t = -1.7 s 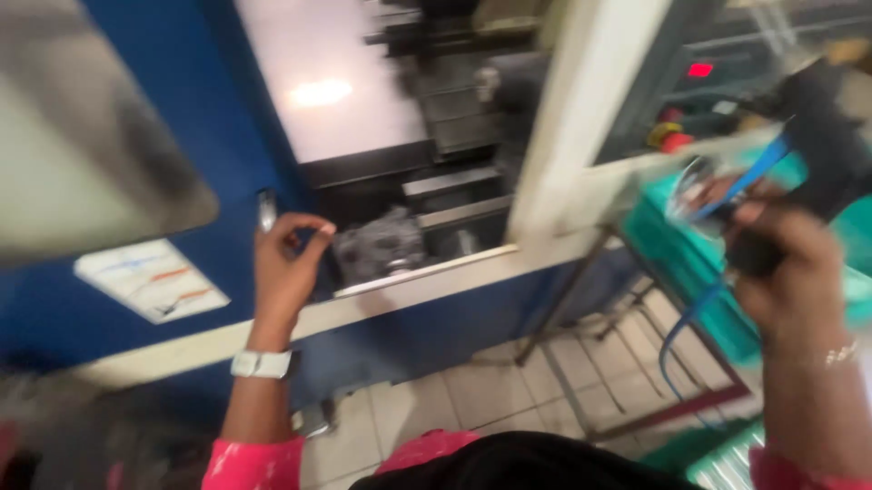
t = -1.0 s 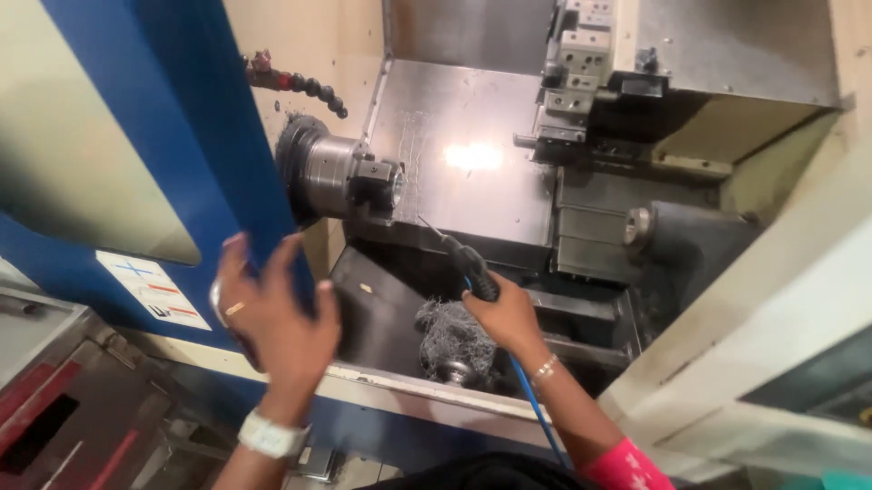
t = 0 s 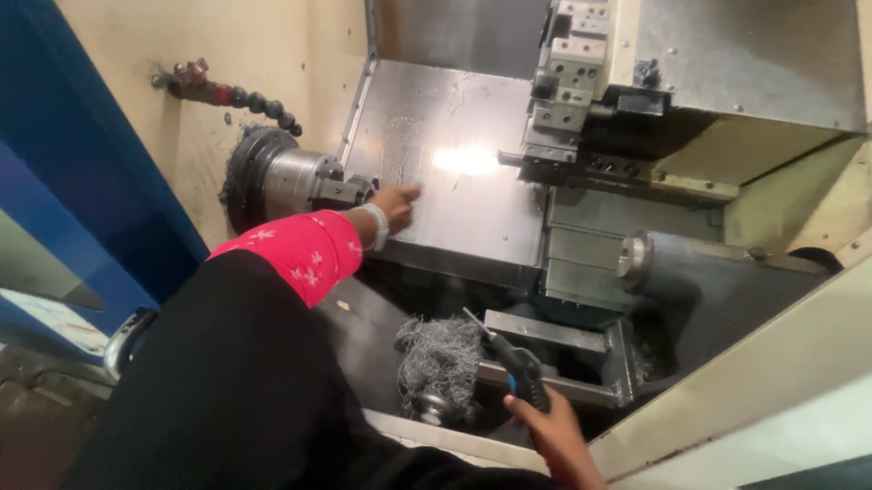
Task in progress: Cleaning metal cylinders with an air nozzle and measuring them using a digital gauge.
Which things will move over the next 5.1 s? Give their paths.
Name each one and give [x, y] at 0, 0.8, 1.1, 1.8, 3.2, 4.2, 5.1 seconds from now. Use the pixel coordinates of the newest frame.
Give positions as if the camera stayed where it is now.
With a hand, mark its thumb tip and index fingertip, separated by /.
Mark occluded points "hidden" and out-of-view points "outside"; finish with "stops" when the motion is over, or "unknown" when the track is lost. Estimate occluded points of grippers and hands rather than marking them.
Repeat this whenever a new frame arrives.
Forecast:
black air gun with blue hose: [520, 367] [495, 364] [467, 347] [430, 240] [435, 225] [351, 283] [246, 335]
shiny hollow metal cylinder: [387, 225] [413, 287] [375, 292] [330, 352] [355, 341] hidden [284, 327]
shiny hollow metal cylinder: hidden hidden hidden [435, 279] [426, 270] [405, 302] [394, 227]
left hand: [427, 231]/[414, 227] [419, 286]/[423, 280] [387, 292]/[390, 288] [337, 331]/[345, 327] [366, 327]/[373, 323] [381, 314]/[383, 311] [282, 385]/[280, 352]
right hand: [509, 400]/[515, 403] [487, 393]/[496, 404] [461, 366]/[465, 377] [422, 254]/[427, 268] [422, 241]/[427, 260] [394, 279]/[394, 280] [397, 212]/[396, 215]

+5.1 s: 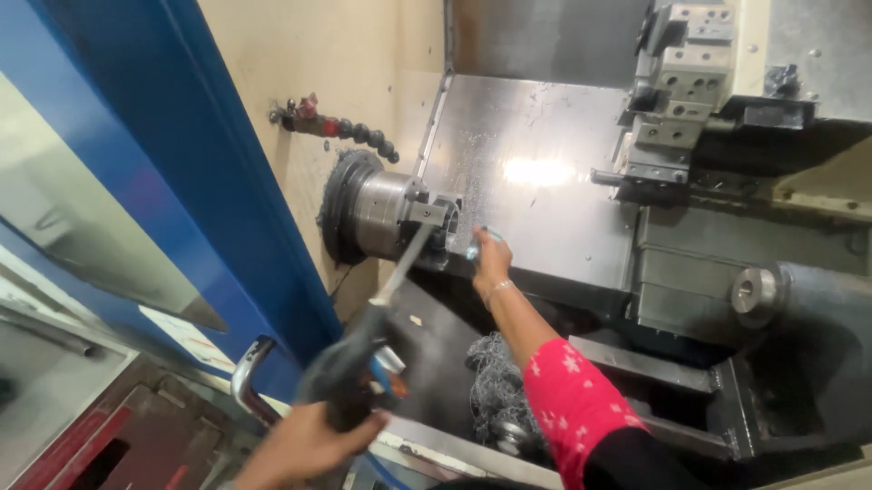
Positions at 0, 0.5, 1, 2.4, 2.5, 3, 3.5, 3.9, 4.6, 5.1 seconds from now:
black air gun with blue hose: [349, 365] [240, 315] [248, 298] [250, 294] [266, 297] [346, 332] [533, 395] outside outside outside
blue sliding lathe door with window: [143, 218] [143, 218] [143, 218] [143, 218] [124, 194] [24, 234] [400, 445] outside outside outside
shiny hollow metal cylinder: [388, 362] [324, 329] [328, 316] [329, 325] [334, 326] [376, 378] [542, 457] outside outside outside
shiny hollow metal cylinder: [474, 246] [460, 221] [458, 216] [457, 215] [454, 211] hidden hidden hidden hidden hidden
left hand: [384, 421]/[379, 384] [295, 391]/[291, 351] [299, 368]/[284, 331] [294, 367]/[285, 327] [298, 365]/[289, 323] [381, 414]/[395, 387] [548, 485]/[552, 443] outside outside outside
right hand: [478, 231]/[477, 233] [456, 220]/[448, 222] [455, 220]/[464, 211] [450, 222]/[462, 208] [449, 219]/[463, 213] [549, 414]/[543, 410] outside outside outside outside

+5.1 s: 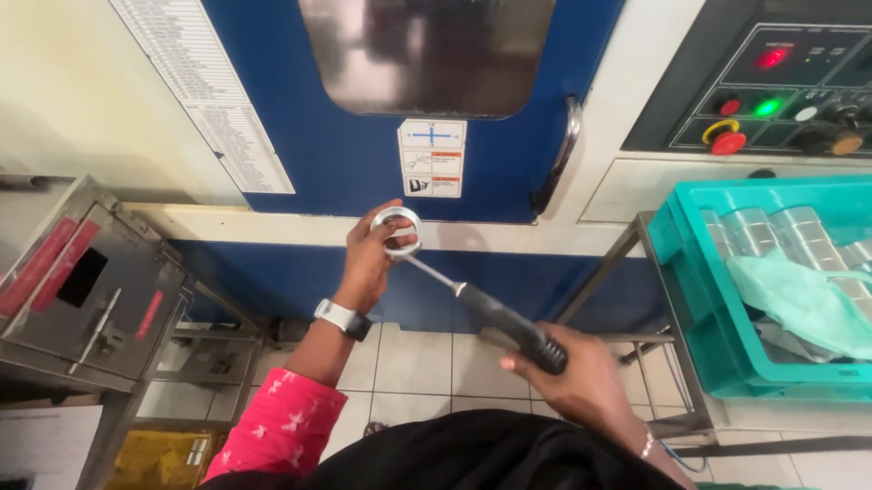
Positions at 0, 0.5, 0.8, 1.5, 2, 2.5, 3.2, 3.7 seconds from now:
black air gun with blue hose: [507, 324] [524, 304] [511, 311] [521, 293] [529, 296] [532, 292] [524, 292] [524, 287]
shiny hollow metal cylinder: [396, 231] [388, 237] [378, 243] [383, 248] [408, 249] [403, 233] [387, 246] [386, 243]
left hand: [396, 229]/[405, 206] [386, 238]/[390, 211] [394, 242]/[389, 214] [392, 223]/[391, 214] [406, 243]/[422, 228] [403, 238]/[404, 204] [398, 222]/[395, 214] [389, 243]/[392, 214]
right hand: [504, 370]/[521, 355] [516, 347]/[539, 342] [511, 341]/[532, 333] [515, 331]/[535, 325] [520, 337]/[542, 337] [520, 332]/[534, 315] [524, 318]/[548, 313] [522, 325]/[543, 325]

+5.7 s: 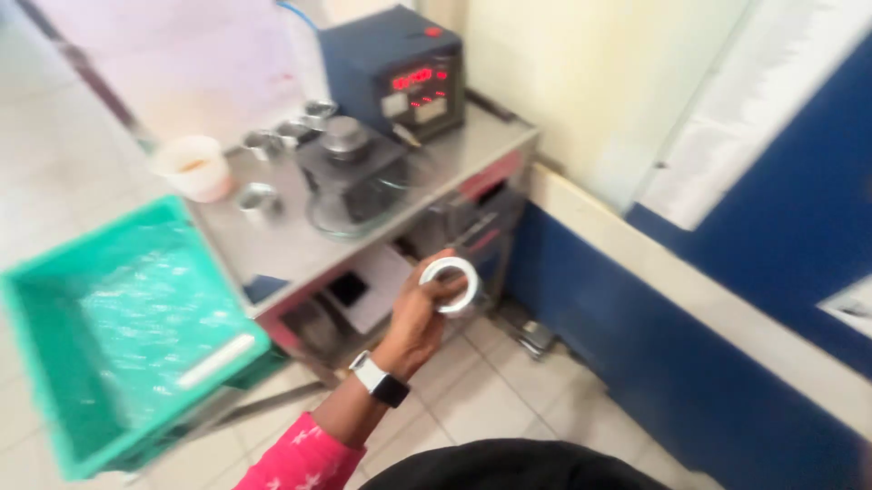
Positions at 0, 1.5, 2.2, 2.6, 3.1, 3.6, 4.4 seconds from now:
shiny hollow metal cylinder: [448, 284] [338, 130] stops
left hand: [457, 287]/[454, 252] [361, 151]/[297, 119] [366, 149]/[320, 130] [366, 149]/[318, 129] [365, 151]/[316, 130] [366, 150]/[319, 131] [367, 147]/[315, 125]
right hand: [778, 351]/[800, 331] [337, 135]/[334, 115] [358, 113]/[366, 125] [350, 117]/[353, 124] [348, 114]/[349, 121] [345, 116]/[338, 111] [379, 122]/[383, 133]

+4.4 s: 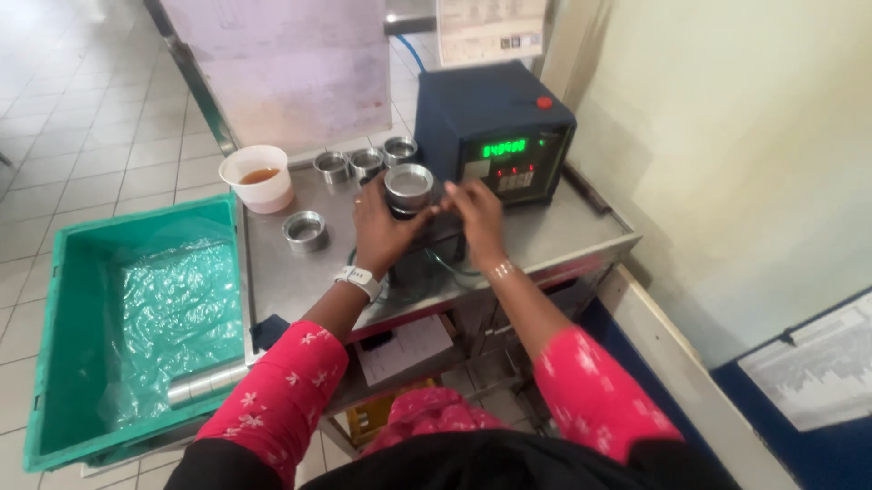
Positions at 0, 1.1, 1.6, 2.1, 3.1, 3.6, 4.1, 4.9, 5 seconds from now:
shiny hollow metal cylinder: [409, 186] [283, 255] hidden hidden hidden hidden hidden hidden hidden
left hand: [431, 208]/[385, 171] [299, 260]/[292, 228] outside unknown

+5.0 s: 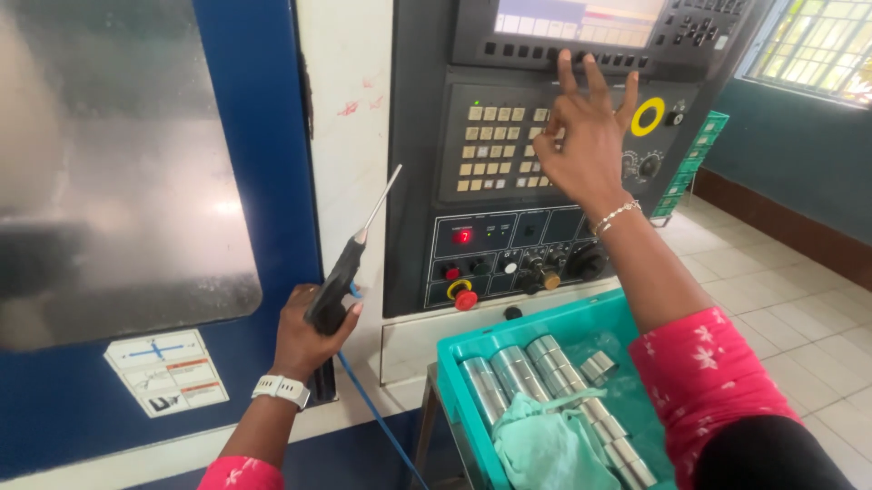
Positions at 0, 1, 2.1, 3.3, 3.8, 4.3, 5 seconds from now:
black air gun with blue hose: [337, 286] [288, 296] outside [64, 282] [167, 279] [207, 294] [203, 316]
blue sliding lathe door with window: [150, 225] [217, 276] outside outside stops
shiny hollow metal cylinder: hidden hidden hidden [42, 222] [42, 222] [86, 232] [154, 323]
shiny hollow metal cylinder: [597, 366] [613, 366] [201, 363] [159, 335] hidden hidden hidden
left hand: [360, 308]/[350, 293] [319, 334]/[294, 319] outside [127, 335]/[107, 326] [115, 275]/[112, 274] [145, 262]/[128, 263] [169, 322]/[169, 320]
right hand: [547, 135]/[561, 141] [601, 384]/[612, 356] [202, 333]/[195, 350] [123, 338]/[130, 325] [193, 306]/[208, 324] [232, 328]/[243, 345] [233, 353]/[253, 364]

